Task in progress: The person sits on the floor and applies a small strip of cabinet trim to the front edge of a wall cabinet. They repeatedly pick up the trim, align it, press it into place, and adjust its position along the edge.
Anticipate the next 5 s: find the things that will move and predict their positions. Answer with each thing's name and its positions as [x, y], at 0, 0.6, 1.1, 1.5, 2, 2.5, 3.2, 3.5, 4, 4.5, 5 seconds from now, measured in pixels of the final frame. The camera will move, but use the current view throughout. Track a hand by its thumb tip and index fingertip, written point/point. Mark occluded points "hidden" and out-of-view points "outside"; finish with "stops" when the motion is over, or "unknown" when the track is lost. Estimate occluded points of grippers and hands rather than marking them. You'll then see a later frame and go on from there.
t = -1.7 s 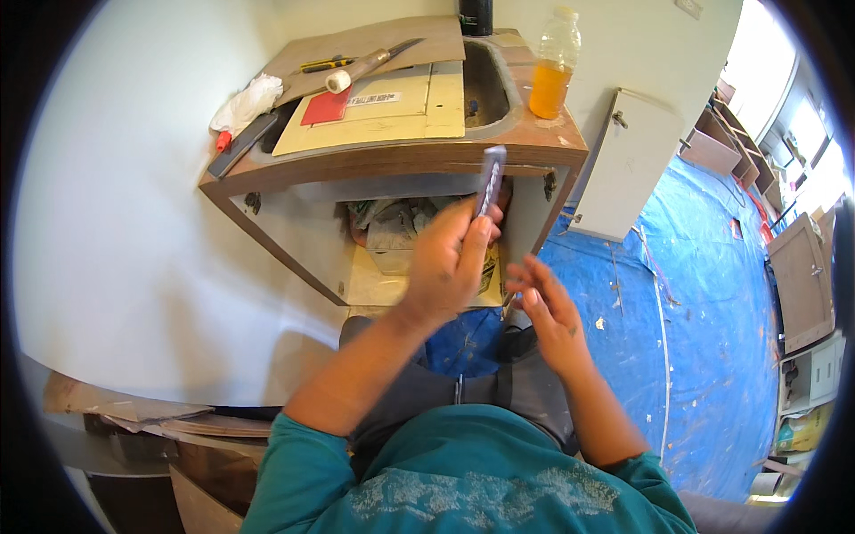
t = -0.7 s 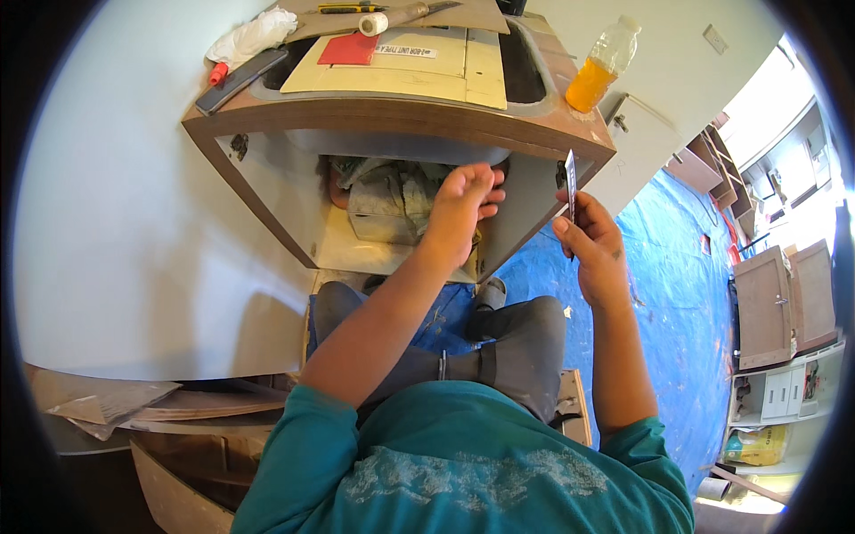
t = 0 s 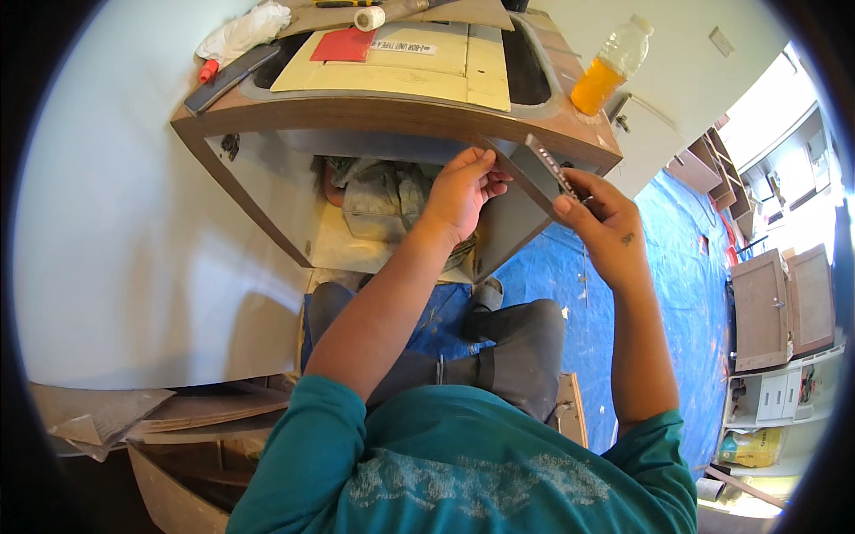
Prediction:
flat metal blade with MaxSell label: [553, 170] [565, 174] [521, 179] [534, 189] [532, 179] [539, 174] [516, 161] [510, 158] stops
thin wood-grain trim strip: [524, 182] [525, 153] [550, 164] hidden hidden hidden hidden hidden hidden hidden hidden
left hand: [489, 148]/[495, 158] [477, 132]/[474, 137] [503, 179]/[518, 182] [519, 179]/[530, 191] [526, 167]/[522, 185] [530, 159]/[529, 184] [498, 150]/[506, 175] [491, 148]/[502, 173] [488, 145]/[496, 174] [484, 144]/[494, 171] [484, 137]/[493, 165]
right hand: [557, 202]/[563, 178] [565, 210]/[571, 179] [525, 211]/[543, 186] [534, 203]/[528, 204] [535, 201]/[545, 162] [535, 185]/[541, 163] [507, 170]/[517, 160] [503, 168]/[512, 160] [503, 167]/[515, 163] [500, 167]/[516, 165] [497, 163]/[516, 166]

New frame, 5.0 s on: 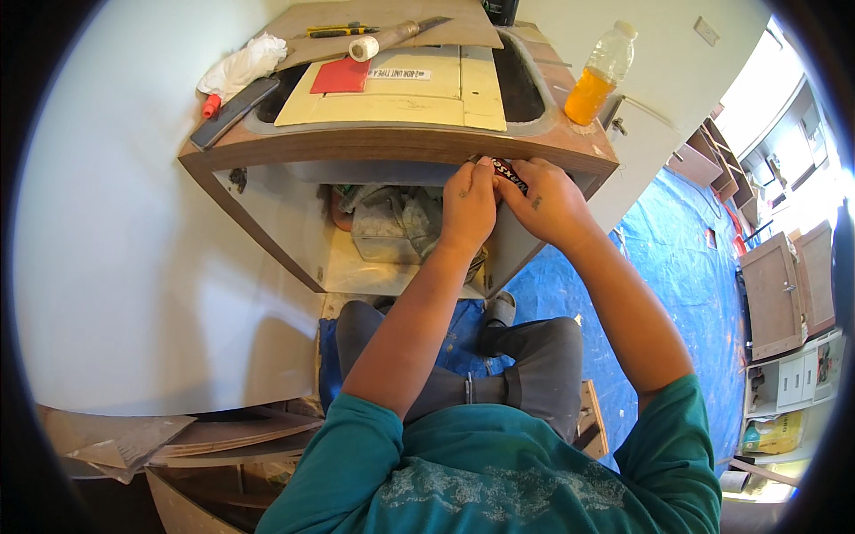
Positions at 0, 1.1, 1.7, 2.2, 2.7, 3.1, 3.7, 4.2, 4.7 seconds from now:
flat metal blade with MaxSell label: [506, 174] [512, 172] [527, 179] [511, 179] [513, 180] [509, 179] [510, 176] [516, 178] [508, 173]
left hand: [483, 157]/[495, 183] [491, 163]/[506, 184] [516, 179]/[516, 174] [507, 167]/[508, 159] [517, 177]/[517, 164] [512, 181]/[518, 179] [513, 177]/[520, 175] [506, 167]/[512, 160] [490, 177]/[507, 190]
right hand: [498, 181]/[517, 182] [508, 184]/[518, 178] [528, 193]/[534, 178] [507, 194]/[514, 175] [505, 194]/[518, 174] [500, 191]/[520, 198] [507, 188]/[528, 190] [507, 189]/[525, 179] [502, 185]/[518, 175]

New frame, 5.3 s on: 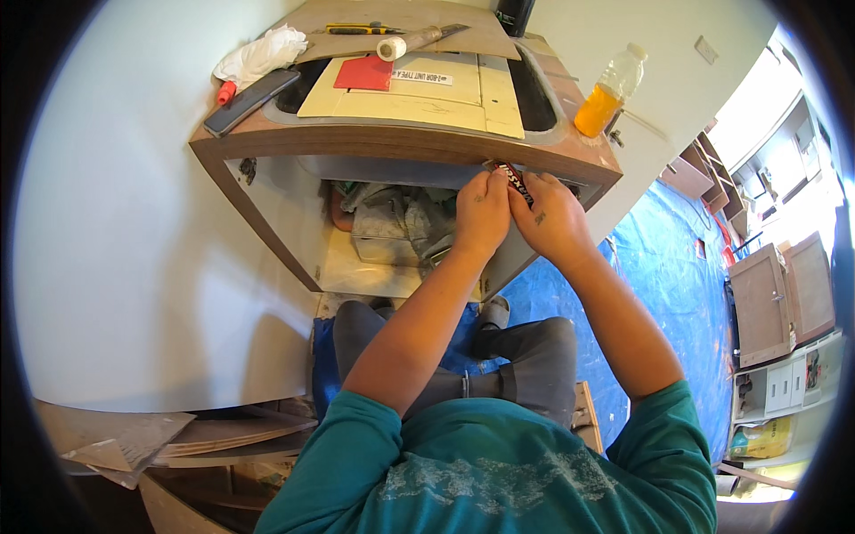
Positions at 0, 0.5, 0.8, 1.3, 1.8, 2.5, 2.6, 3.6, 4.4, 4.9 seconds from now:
flat metal blade with MaxSell label: [514, 183] [515, 183] [516, 180] [520, 178] [518, 177] [512, 176] [509, 173] [542, 338] [527, 324] [522, 329]
left hand: [498, 170]/[504, 193] [498, 168]/[505, 193] [499, 168]/[507, 191] [502, 170]/[509, 191] [499, 168]/[508, 189] [494, 164]/[501, 187] [492, 164]/[501, 183] [476, 160]/[475, 159] [570, 372]/[577, 377] outside
right hand: [513, 192]/[525, 186] [509, 190]/[526, 192] [513, 189]/[527, 191] [518, 192]/[525, 182] [515, 189]/[523, 179] [506, 183]/[524, 187] [505, 181]/[524, 188] [542, 344]/[537, 345] [530, 337]/[526, 334] [520, 340]/[516, 337]

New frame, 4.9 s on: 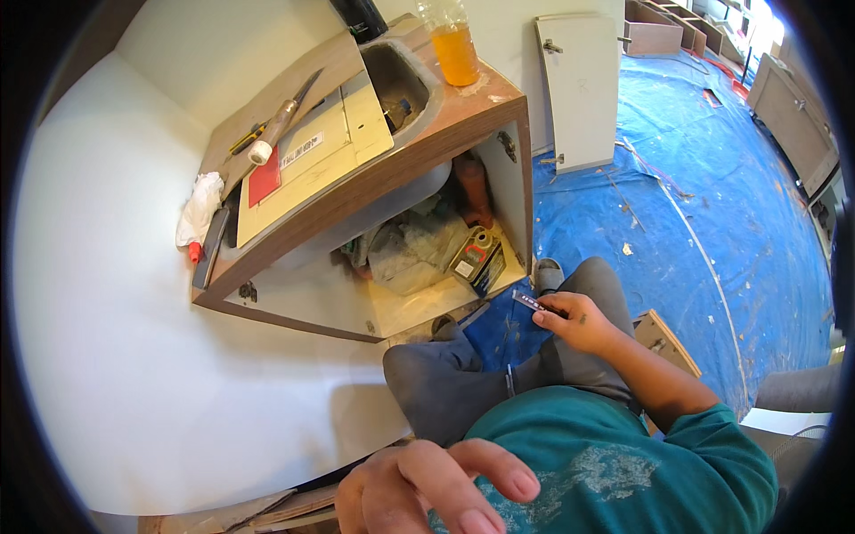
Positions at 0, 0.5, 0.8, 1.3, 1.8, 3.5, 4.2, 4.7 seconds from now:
flat metal blade with MaxSell label: [533, 304] [466, 217] [421, 202] [413, 191] stops
left hand: outside [369, 327]/[399, 304] [408, 197]/[411, 187] [404, 185]/[408, 175] [398, 206]/[412, 200] [399, 183]/[422, 192] [391, 180]/[414, 193] [389, 184]/[412, 188]
right hand: [534, 318]/[534, 313] [467, 241]/[460, 204] [432, 219]/[419, 187] [420, 204]/[412, 177] [415, 203]/[410, 178] [422, 197]/[405, 177] [411, 196]/[400, 179] [402, 199]/[404, 186]

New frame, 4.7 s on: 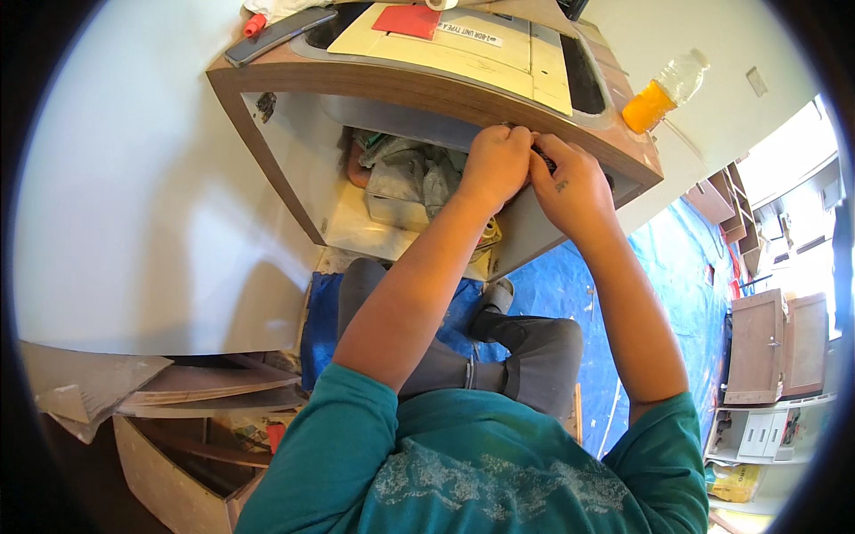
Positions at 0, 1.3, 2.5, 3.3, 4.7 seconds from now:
flat metal blade with MaxSell label: [540, 152] [531, 146] [524, 145] [517, 139] [509, 134]
left hand: [521, 132]/[529, 153] [513, 127]/[519, 147] [511, 136]/[507, 147] [498, 123]/[502, 144] [491, 120]/[497, 138]
right hand: [531, 155]/[535, 146] [525, 153]/[526, 138] [517, 155]/[517, 132] [510, 145]/[512, 133] [502, 142]/[504, 130]

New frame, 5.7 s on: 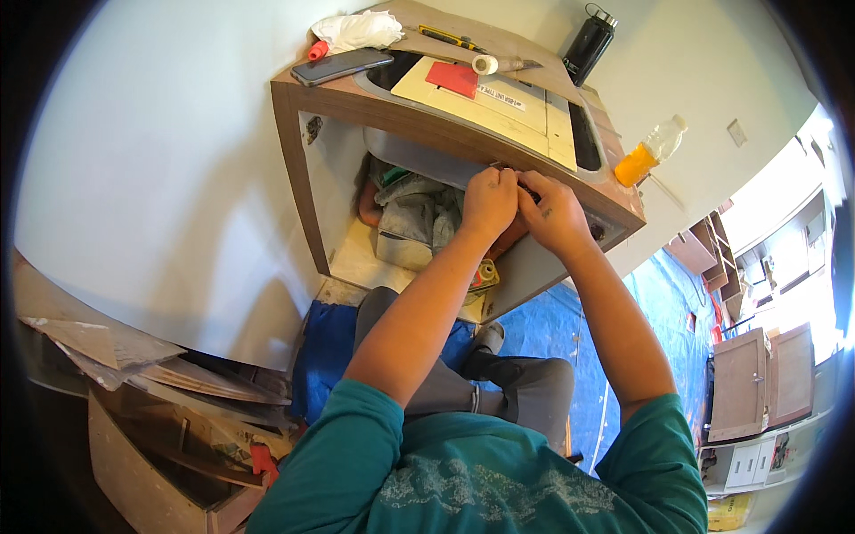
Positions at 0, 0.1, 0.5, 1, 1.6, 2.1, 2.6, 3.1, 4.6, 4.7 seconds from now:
flat metal blade with MaxSell label: [521, 184] [520, 184] [518, 181] [534, 197] [536, 371] [535, 369] [534, 369] [532, 366] [536, 190] [529, 189]
thin wood-grain trim strip: hidden hidden hidden [555, 200] [549, 190] [541, 186] [544, 221] [552, 196] [560, 203] [546, 196]
left hand: [507, 170]/[507, 188] [505, 169]/[507, 187] [500, 167]/[504, 182] [488, 194]/[488, 191] [497, 171]/[494, 171] [490, 166]/[490, 164] [483, 161]/[490, 160] [493, 165]/[492, 164] [509, 176]/[511, 183] [509, 180]/[512, 186]
right hand: [517, 191]/[516, 177] [515, 189]/[515, 178] [512, 186]/[514, 180] [547, 226]/[546, 213] [536, 384]/[538, 374] [532, 382]/[536, 371] [532, 382]/[536, 371] [531, 378]/[534, 369] [553, 217]/[553, 199] [543, 209]/[544, 191]

